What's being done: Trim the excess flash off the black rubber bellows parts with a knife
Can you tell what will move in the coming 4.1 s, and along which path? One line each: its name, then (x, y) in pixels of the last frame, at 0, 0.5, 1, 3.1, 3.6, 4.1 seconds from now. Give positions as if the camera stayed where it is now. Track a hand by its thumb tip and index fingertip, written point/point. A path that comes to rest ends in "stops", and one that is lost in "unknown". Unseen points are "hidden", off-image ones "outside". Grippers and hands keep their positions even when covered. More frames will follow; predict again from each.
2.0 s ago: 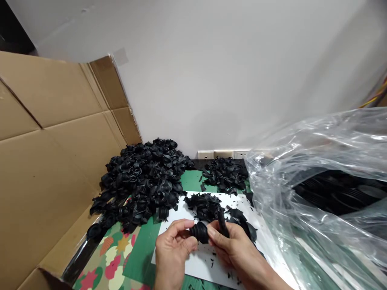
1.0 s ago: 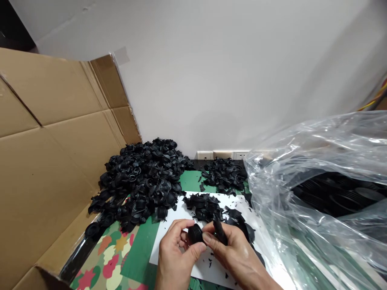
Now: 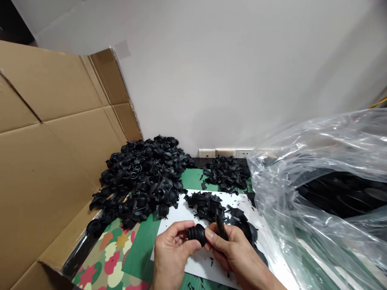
black-handled trimming knife: (221, 226) (222, 225) (225, 223) outside (355, 195) (303, 222)
black rubber bellows part: hidden hidden hidden hidden (225, 209) (202, 215)
left hand: (200, 242)/(194, 224) (200, 243)/(195, 226) (200, 238)/(193, 222) (241, 227)/(255, 225) (227, 219)/(230, 204) (208, 226)/(200, 206)
right hand: (202, 225)/(209, 246) (204, 224)/(212, 242) (203, 223)/(212, 240) (376, 163)/(373, 158) unknown

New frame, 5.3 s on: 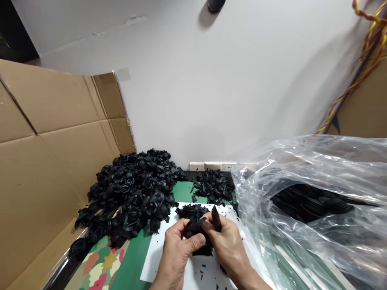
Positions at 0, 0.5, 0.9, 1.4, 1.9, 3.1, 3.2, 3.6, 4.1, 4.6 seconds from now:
black-handled trimming knife: (216, 220) (207, 220) (192, 221) (218, 201) (207, 230) (215, 216) (216, 218) (216, 225) (221, 225) (219, 228)
black rubber bellows part: (195, 230) (189, 225) (181, 223) (180, 236) (186, 227) (186, 238) (187, 238) (198, 239) (197, 232) (196, 234)
left hand: (206, 234)/(201, 228) (201, 224)/(200, 224) (191, 224)/(192, 221) (184, 235)/(186, 238) (186, 225)/(188, 225) (186, 231)/(189, 241) (186, 231)/(189, 241) (207, 244)/(204, 239) (195, 227)/(195, 235) (196, 231)/(193, 236)
right hand: (202, 220)/(205, 229) (198, 218)/(201, 229) (191, 227)/(190, 225) (212, 197)/(216, 209) (194, 225)/(193, 227) (203, 213)/(208, 224) (204, 216)/(205, 223) (202, 225)/(197, 225) (201, 222)/(204, 223) (202, 224)/(200, 227)

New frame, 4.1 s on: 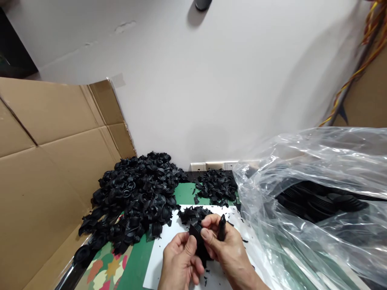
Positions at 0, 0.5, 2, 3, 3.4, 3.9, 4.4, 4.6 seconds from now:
black-handled trimming knife: (221, 229) (219, 232) (207, 236) (228, 220) (227, 218) (208, 242) (216, 246) (217, 242)
black rubber bellows part: (197, 237) (196, 239) (191, 247) (171, 244) (170, 242) (184, 249) (194, 255) (193, 252)
left hand: (195, 231)/(196, 239) (196, 236)/(193, 241) (189, 245)/(196, 235) (158, 232)/(176, 225) (159, 232)/(176, 227) (195, 257)/(184, 232) (201, 269)/(195, 244) (198, 258)/(192, 243)
right hand: (200, 227)/(204, 227) (201, 228)/(199, 231) (199, 234)/(189, 227) (221, 215)/(216, 215) (214, 214)/(207, 209) (190, 250)/(195, 263) (197, 252)/(202, 262) (197, 245)/(205, 263)

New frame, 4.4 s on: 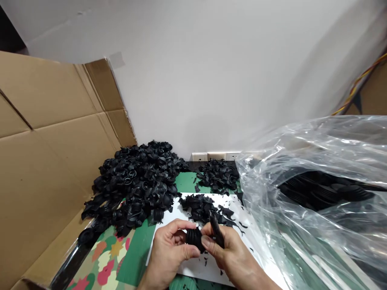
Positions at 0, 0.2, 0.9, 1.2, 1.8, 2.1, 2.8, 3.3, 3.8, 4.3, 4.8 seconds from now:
black-handled trimming knife: (216, 230) (218, 226) (239, 210) (240, 214) (233, 222) (234, 226) (237, 226) (238, 242) (243, 215) (217, 223) (213, 231)
black rubber bellows part: (195, 238) (193, 236) (189, 233) (190, 233) (190, 234) (190, 235) (190, 238) (192, 240) (193, 246) (190, 239) (194, 235)
left hand: (202, 251)/(196, 228) (198, 241)/(193, 227) (193, 236)/(194, 227) (194, 236)/(194, 227) (195, 238)/(196, 230) (196, 238)/(197, 229) (197, 243)/(197, 234) (204, 244)/(200, 236) (196, 252)/(197, 240) (193, 245)/(192, 232) (191, 219)/(198, 238)
right hand: (198, 236)/(203, 244) (199, 230)/(205, 245) (224, 211)/(213, 215) (222, 211)/(220, 230) (205, 229)/(208, 225) (203, 231)/(206, 231) (208, 230)/(209, 229) (205, 240)/(205, 247) (218, 219)/(217, 218) (202, 238)/(204, 243) (199, 238)/(199, 248)

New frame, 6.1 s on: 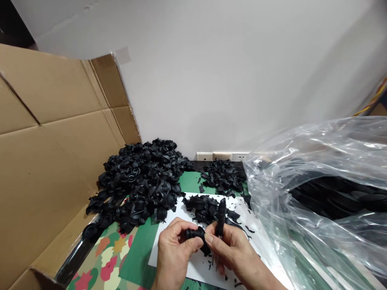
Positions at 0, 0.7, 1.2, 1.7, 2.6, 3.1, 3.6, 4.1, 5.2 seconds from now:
black-handled trimming knife: (221, 220) (244, 234) (245, 251) (263, 246) (235, 200) (324, 191) (354, 211) (211, 221) (198, 206)
black rubber bellows part: (195, 235) (191, 237) (193, 237) (203, 252) (282, 223) (327, 206) hidden hidden hidden
black rubber bellows part: (216, 240) (216, 240) (216, 240) (216, 240) (216, 240) (216, 240) (217, 240) (196, 225) (190, 219)
left hand: (200, 239)/(199, 233) (200, 240)/(198, 233) (201, 241)/(199, 235) (211, 259)/(210, 253) unknown
right hand: (204, 230)/(209, 244) (217, 235)/(213, 232) (212, 248)/(209, 243) (232, 226)/(224, 224) (232, 207)/(223, 207) (342, 197)/(319, 185) (337, 208)/(322, 196) (205, 225)/(202, 229) (199, 205)/(202, 213)

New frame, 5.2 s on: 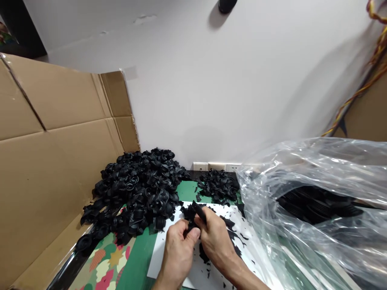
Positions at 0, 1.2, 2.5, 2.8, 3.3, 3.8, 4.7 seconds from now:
black-handled trimming knife: (200, 213) (215, 228) (215, 238) (229, 208) (218, 226) (200, 258) (218, 227)
black rubber bellows part: (192, 226) (201, 234) (204, 243) (217, 276) (193, 242) (193, 247) (194, 241)
left hand: (204, 234)/(203, 243) (201, 226)/(200, 227) (207, 238)/(202, 237) (213, 261)/(210, 260) (193, 238)/(190, 233) (204, 249)/(198, 246) (193, 232)/(195, 231)
right hand: (200, 212)/(203, 220) (208, 224)/(210, 237) (212, 236)/(213, 242) (224, 213)/(224, 217) (209, 226)/(208, 234) (213, 240)/(208, 244) (205, 229)/(210, 239)

